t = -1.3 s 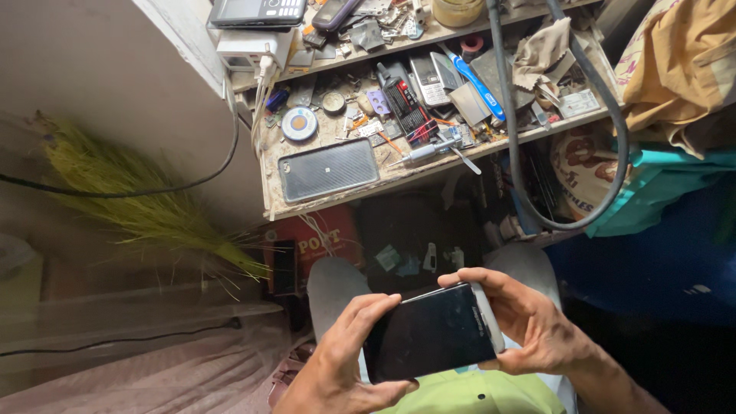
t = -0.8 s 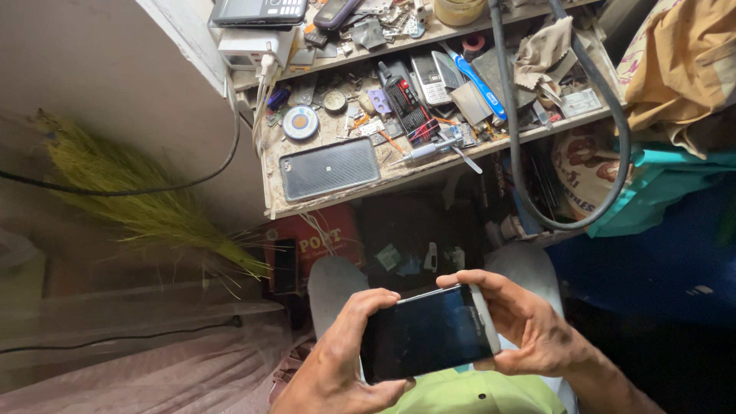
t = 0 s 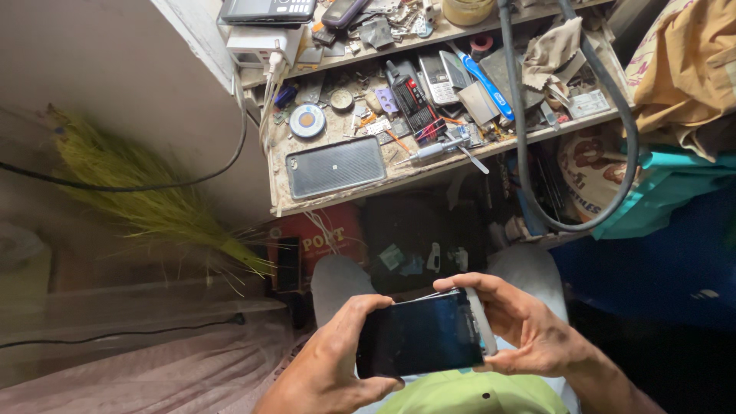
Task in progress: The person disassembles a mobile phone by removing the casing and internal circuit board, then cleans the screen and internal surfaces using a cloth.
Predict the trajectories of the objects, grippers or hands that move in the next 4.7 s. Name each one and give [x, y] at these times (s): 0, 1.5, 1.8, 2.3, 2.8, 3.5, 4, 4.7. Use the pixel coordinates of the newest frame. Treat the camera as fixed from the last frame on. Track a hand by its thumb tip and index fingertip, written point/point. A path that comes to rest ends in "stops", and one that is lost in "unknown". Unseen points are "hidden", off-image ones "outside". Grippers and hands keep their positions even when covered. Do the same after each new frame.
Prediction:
black touchscreen smartphone: [424, 335] [424, 334] [422, 335] [422, 337] [420, 334] [423, 325] [428, 333] [440, 342]
left hand: [397, 387]/[391, 305] [421, 383]/[405, 292] [415, 384]/[404, 292] [418, 386]/[400, 296] [421, 380]/[403, 295] [388, 341]/[355, 276] [384, 333]/[381, 312] [410, 341]/[412, 330]
right hand: [482, 372]/[448, 282] [475, 372]/[444, 281] [473, 373]/[443, 282] [472, 374]/[440, 286] [466, 372]/[440, 282] [473, 364]/[450, 277] [475, 327]/[455, 282] [473, 334]/[458, 323]

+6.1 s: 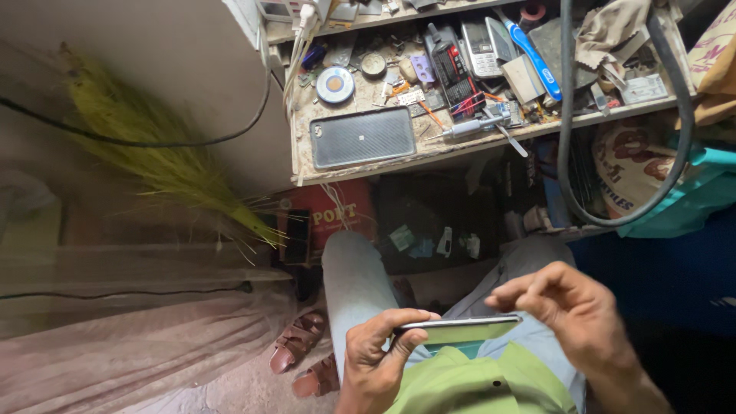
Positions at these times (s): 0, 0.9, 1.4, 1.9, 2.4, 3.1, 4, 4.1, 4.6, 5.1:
black touchscreen smartphone: [458, 332] [456, 336] [468, 332] [469, 333] [464, 333] [466, 328] [462, 327] [463, 327] [465, 307] [452, 296]
left hand: [426, 332]/[430, 318] [433, 328]/[434, 314] [454, 330]/[453, 313] [460, 319]/[458, 305] [455, 310]/[453, 308] [456, 320]/[451, 316] [441, 326]/[442, 307] [448, 320]/[446, 307] [443, 373]/[460, 318] [428, 316]/[430, 295]
right hand: [528, 311]/[527, 299] [480, 340]/[465, 314] [487, 317]/[479, 299] [480, 317]/[470, 300] [474, 305]/[459, 289] [481, 298]/[468, 293] [484, 310]/[475, 300] [481, 312]/[471, 300] [501, 261]/[482, 267] [502, 283]/[475, 271]

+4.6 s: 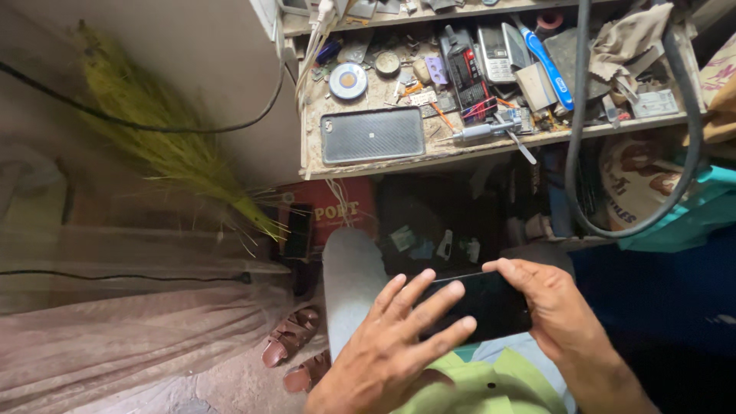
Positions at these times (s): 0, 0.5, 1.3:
black touchscreen smartphone: [469, 310] [456, 299] [458, 310]
left hand: [444, 374]/[465, 320] [431, 316]/[435, 296] [439, 301]/[448, 294]
right hand: [507, 267]/[486, 272] [508, 289]/[480, 275] [491, 279]/[473, 270]

